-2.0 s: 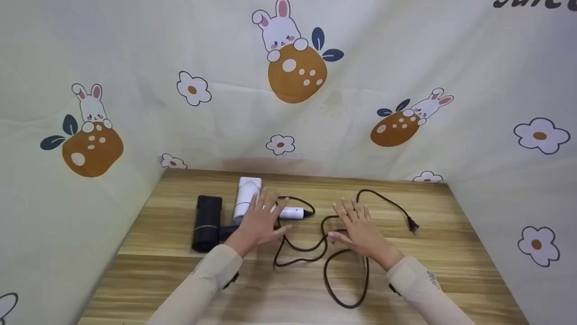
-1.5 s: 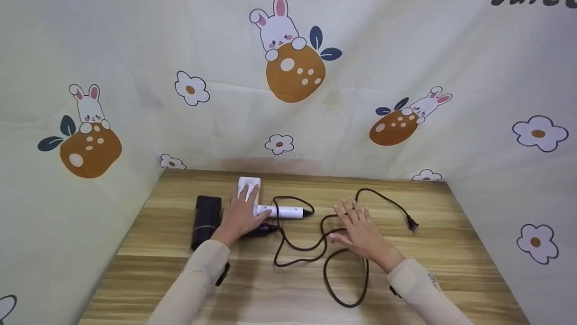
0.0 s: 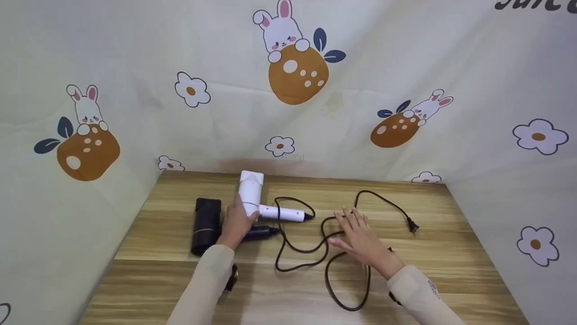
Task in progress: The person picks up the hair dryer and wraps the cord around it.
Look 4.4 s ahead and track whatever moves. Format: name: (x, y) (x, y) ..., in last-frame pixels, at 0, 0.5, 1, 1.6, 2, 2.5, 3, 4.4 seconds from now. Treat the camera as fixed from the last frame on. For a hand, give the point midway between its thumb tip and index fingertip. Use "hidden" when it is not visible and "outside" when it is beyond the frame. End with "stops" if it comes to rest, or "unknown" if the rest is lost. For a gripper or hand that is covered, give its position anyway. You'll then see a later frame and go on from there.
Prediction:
white hair dryer with black cord: (252, 197) (256, 188) (271, 185) (273, 211) (271, 212) (265, 212) (261, 213) (262, 218)
left hand: (243, 205) (249, 197) (264, 196) (270, 217) (268, 212) (265, 208) (260, 208) (261, 214)
right hand: (329, 229) (338, 223) (332, 221) (340, 220) (338, 223) (325, 229) (337, 236) (324, 240)

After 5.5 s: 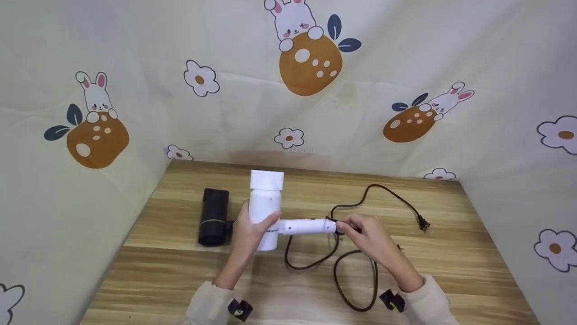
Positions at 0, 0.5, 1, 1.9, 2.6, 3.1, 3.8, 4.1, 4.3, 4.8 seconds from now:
white hair dryer with black cord: (266, 212) (253, 205) (249, 202) (267, 210) (276, 216) (273, 206) (262, 203) (261, 204) (260, 205) (268, 211)
left hand: (265, 209) (251, 200) (248, 198) (267, 210) (276, 212) (273, 204) (264, 201) (263, 201) (261, 202) (269, 210)
right hand: (334, 230) (331, 245) (337, 246) (346, 230) (342, 231) (338, 231) (330, 233) (329, 228) (327, 224) (333, 219)

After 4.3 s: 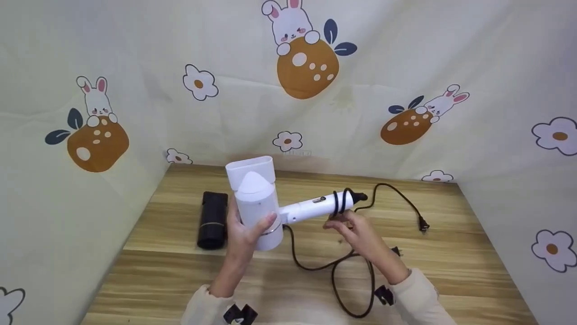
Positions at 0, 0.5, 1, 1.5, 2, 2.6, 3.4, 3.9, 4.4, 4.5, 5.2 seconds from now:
white hair dryer with black cord: (259, 207) (266, 212) (276, 221) (278, 218) (258, 209) (251, 199) (260, 206) (269, 211) (268, 209) (269, 209) (286, 217)
left hand: (259, 204) (267, 211) (277, 219) (278, 214) (258, 205) (252, 196) (261, 204) (271, 210) (270, 209) (272, 210) (287, 213)
right hand: (325, 225) (331, 220) (334, 221) (339, 227) (341, 232) (319, 252) (322, 224) (329, 224) unknown

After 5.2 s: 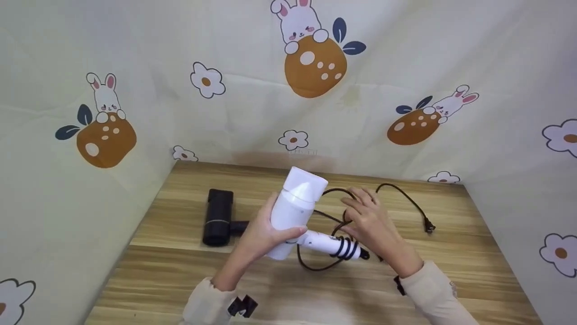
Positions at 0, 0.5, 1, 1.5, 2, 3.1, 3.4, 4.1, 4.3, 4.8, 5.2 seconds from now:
white hair dryer with black cord: (292, 216) (294, 213) (289, 206) (287, 203) (275, 202) (274, 203) (278, 208) (290, 216) (292, 216) (283, 209) (271, 201)
left hand: (293, 212) (294, 212) (290, 203) (286, 200) (276, 199) (276, 202) (279, 208) (291, 215) (293, 215) (283, 208) (270, 197)
right hand: (341, 225) (339, 231) (337, 226) (329, 231) (325, 224) (331, 217) unknown

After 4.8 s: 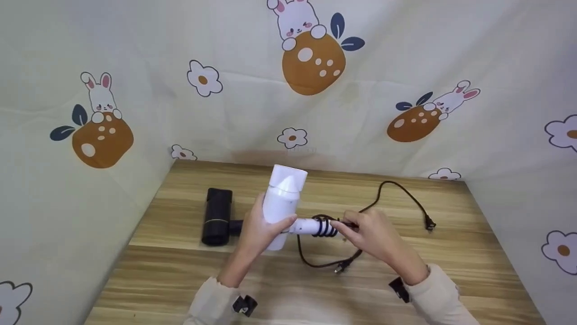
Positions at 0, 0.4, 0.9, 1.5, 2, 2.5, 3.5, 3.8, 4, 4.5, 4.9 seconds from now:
white hair dryer with black cord: (281, 209) (269, 200) (267, 198) (271, 199) (278, 198) (281, 197) (293, 206) (292, 203) (290, 200) (278, 196) (279, 197)
left hand: (281, 207) (269, 196) (265, 194) (270, 194) (277, 193) (282, 196) (292, 203) (292, 202) (291, 199) (278, 192) (277, 193)
right hand: (339, 232) (330, 240) (318, 245) (313, 239) (317, 228) (338, 216) (332, 206) (330, 211) (333, 219) (328, 240) (320, 253)

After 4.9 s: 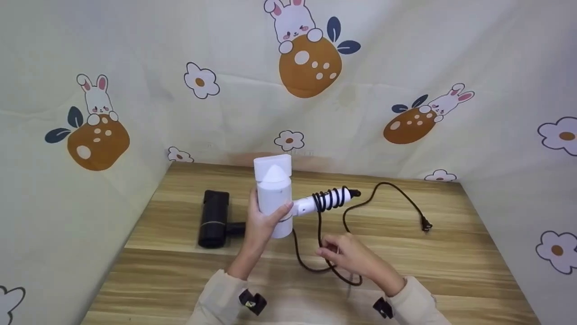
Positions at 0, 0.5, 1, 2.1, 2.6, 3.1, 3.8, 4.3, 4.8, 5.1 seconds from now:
white hair dryer with black cord: (276, 200) (281, 204) (290, 210) (300, 218) (276, 202) (272, 203) (290, 217) (297, 216) (286, 206) (277, 205)
left hand: (274, 195) (280, 199) (290, 206) (300, 217) (275, 198) (270, 198) (291, 214) (297, 214) (284, 203) (276, 200)
right hand: (317, 256) (314, 241) (326, 228) (336, 229) (328, 231) (314, 244) (329, 234) (326, 232) (317, 240) (308, 257)

